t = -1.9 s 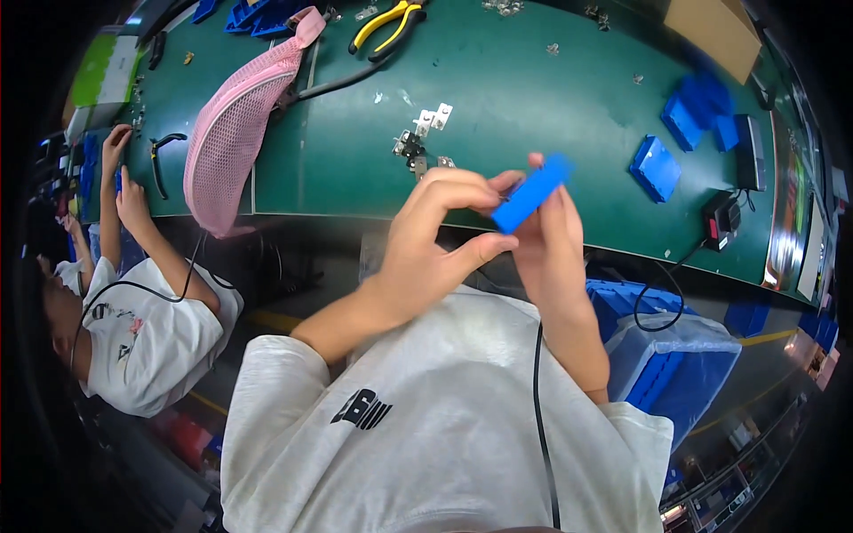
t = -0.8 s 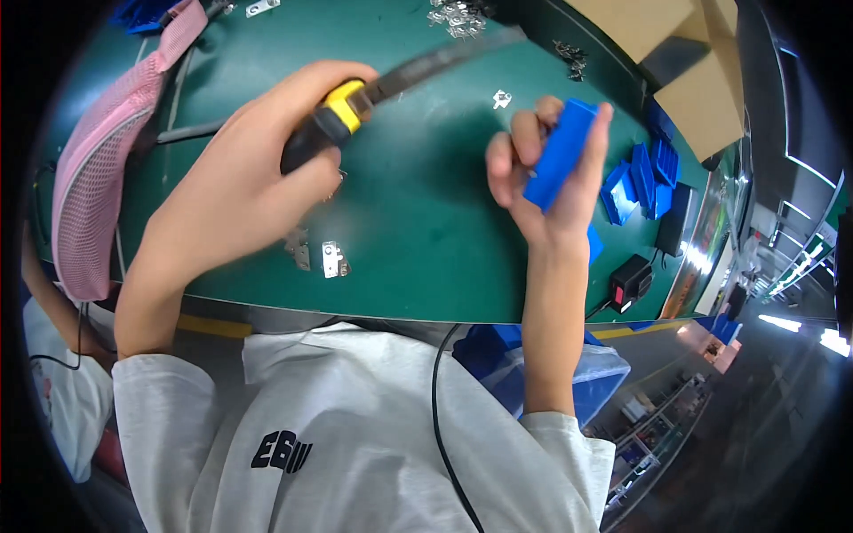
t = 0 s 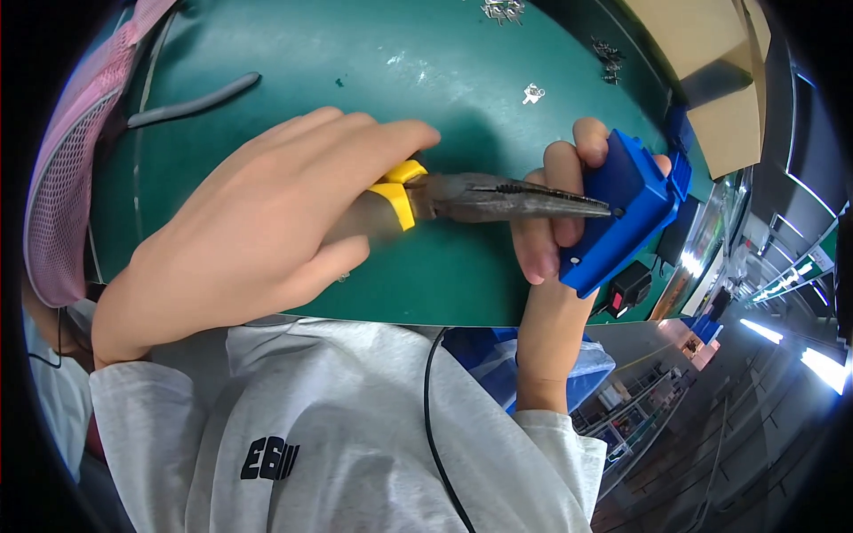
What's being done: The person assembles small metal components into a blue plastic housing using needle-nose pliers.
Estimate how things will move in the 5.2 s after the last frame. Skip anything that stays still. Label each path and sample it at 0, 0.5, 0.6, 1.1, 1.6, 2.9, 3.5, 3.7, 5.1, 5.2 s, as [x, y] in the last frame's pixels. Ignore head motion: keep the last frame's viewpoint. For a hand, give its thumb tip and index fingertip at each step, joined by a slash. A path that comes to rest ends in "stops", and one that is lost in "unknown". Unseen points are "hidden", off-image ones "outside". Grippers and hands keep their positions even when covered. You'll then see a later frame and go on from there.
blue plastic housing: [617, 213] [606, 211] [607, 211] [601, 211] [598, 209] [593, 226] [589, 224] [586, 223] [597, 238] [594, 241]
yellow and black needle-nose pliers: [424, 197] [423, 196] [423, 195] [421, 189] [421, 191] [426, 196] [423, 192] [421, 193] [419, 234] [418, 234]
left hand: [344, 218]/[424, 135] [351, 215]/[422, 137] [352, 213]/[423, 135] [347, 208]/[417, 130] [345, 206]/[416, 134] [338, 201]/[431, 127] [337, 197]/[431, 126] [337, 198]/[425, 127] [348, 233]/[403, 181] [346, 233]/[405, 184]
right hand: [679, 157]/[599, 156] [674, 158]/[588, 155] [676, 159]/[588, 155] [676, 161]/[584, 159] [671, 160]/[583, 161] [670, 199]/[569, 182] [667, 196]/[569, 176] [665, 194]/[565, 175] [637, 160]/[566, 205] [640, 163]/[568, 199]

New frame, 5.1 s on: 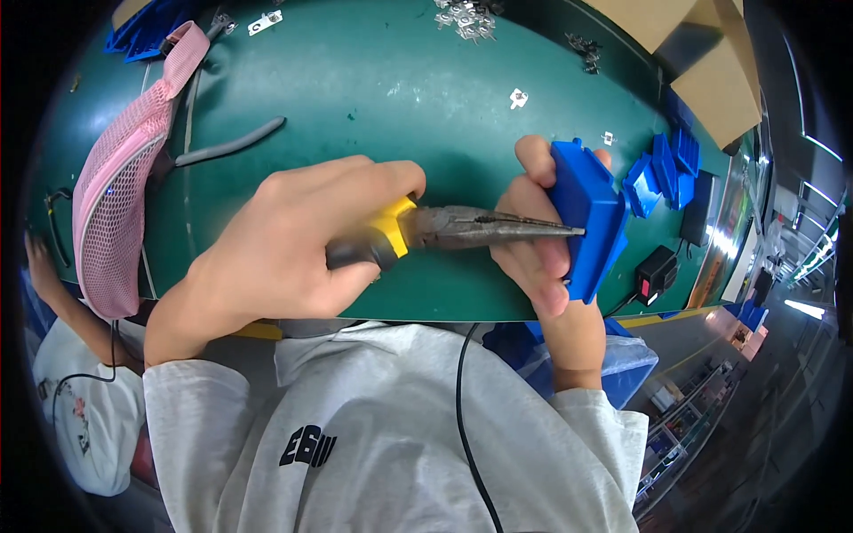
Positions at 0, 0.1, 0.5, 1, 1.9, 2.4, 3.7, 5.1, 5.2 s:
blue plastic housing: [589, 217] [586, 220] [568, 209] [590, 191] stops
yellow and black needle-nose pliers: [418, 227] [417, 226] [406, 195] [415, 195] [418, 200] [417, 202] [413, 200] [425, 201] [424, 201]
left hand: [370, 237]/[408, 190] [368, 238]/[409, 192] [350, 209]/[417, 153] [353, 199]/[437, 140] [358, 203]/[431, 150] [367, 204]/[431, 152] [347, 207]/[419, 151] [371, 208]/[422, 163] [365, 209]/[423, 160]
right hand: [616, 138]/[553, 191] [619, 141]/[553, 185] [612, 132]/[540, 169] [637, 130]/[572, 158] [656, 140]/[579, 165] [656, 143]/[577, 164] [650, 149]/[568, 142] [671, 161]/[580, 148] [667, 160]/[575, 152]

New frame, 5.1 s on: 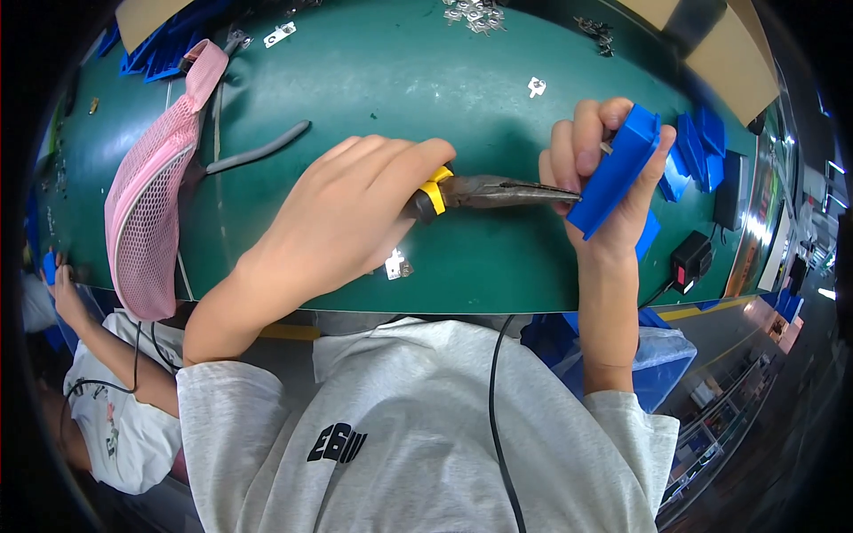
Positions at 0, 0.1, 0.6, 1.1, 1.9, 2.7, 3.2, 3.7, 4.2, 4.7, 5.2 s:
blue plastic housing: [613, 171] [612, 170] [609, 171] [609, 171] [608, 191] [613, 200] [601, 194] [595, 187] [587, 189] [587, 188] [581, 184]
yellow and black needle-nose pliers: [452, 192] [451, 192] [450, 194] [445, 195] [442, 208] [436, 214] [430, 194] [429, 175] stops
left hand: [399, 202]/[445, 155] [393, 204]/[446, 152] [413, 211]/[454, 160] [457, 240]/[435, 163] [418, 220]/[427, 178] [409, 232]/[427, 184] [393, 207]/[423, 160] [385, 193]/[448, 119] [382, 189]/[447, 108] [385, 192]/[445, 114] [382, 198]/[432, 134]
right hand: [692, 136]/[600, 129] [687, 135]/[595, 134] [686, 130]/[588, 134] [668, 131]/[576, 111] [674, 150]/[580, 132] [669, 140]/[589, 141] [673, 144]/[578, 141] [670, 139]/[577, 141] [662, 139]/[561, 143] [654, 131]/[567, 138] [647, 127]/[562, 132]

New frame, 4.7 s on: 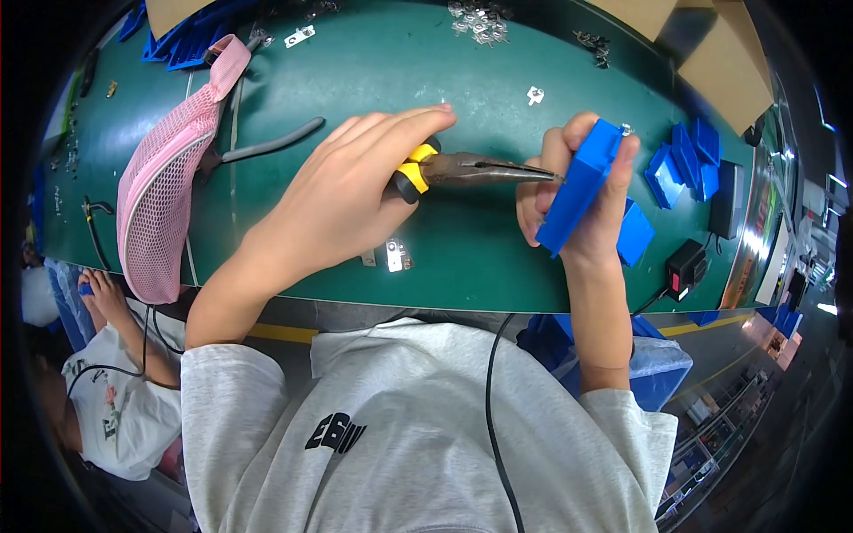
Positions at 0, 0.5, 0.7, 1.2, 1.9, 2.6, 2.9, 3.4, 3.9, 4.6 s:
left hand: [392, 188]/[452, 117] [389, 193]/[439, 135] [391, 191]/[438, 135] [388, 190]/[438, 132] [390, 189]/[447, 122] [392, 192]/[448, 127] [390, 185]/[449, 118] stops

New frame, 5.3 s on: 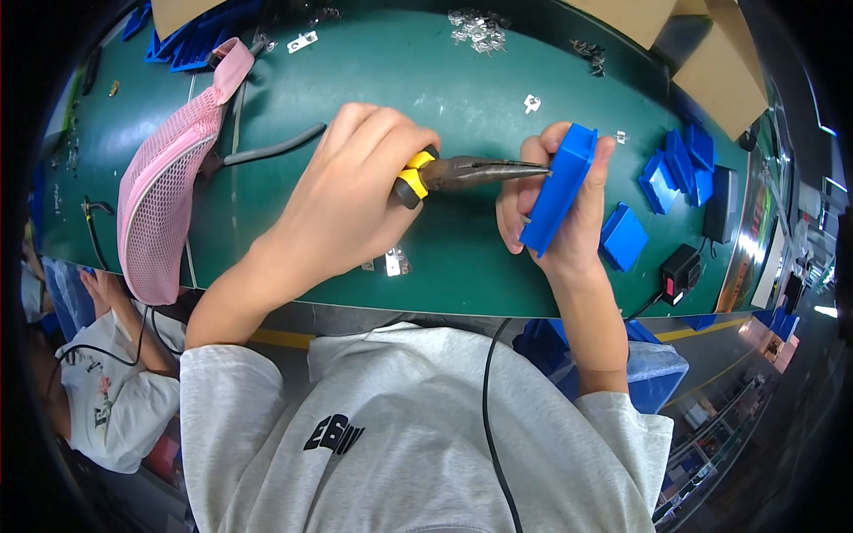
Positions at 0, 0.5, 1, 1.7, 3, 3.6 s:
blue plastic housing: [560, 189] [569, 192] [574, 194] [564, 152] [498, 146] [584, 149]
yellow and black needle-nose pliers: [432, 175] [435, 184] [434, 186] [410, 132] [425, 151] [424, 146]
left hand: [393, 189]/[428, 143] [402, 205]/[424, 163] [402, 206]/[427, 164] [393, 175]/[425, 127] [443, 156]/[477, 175] [447, 199]/[474, 159]
right hand: [629, 139]/[536, 155] [606, 133]/[532, 151] [646, 138]/[552, 162] [624, 112]/[559, 97] [463, 215]/[513, 96] [567, 156]/[572, 95]

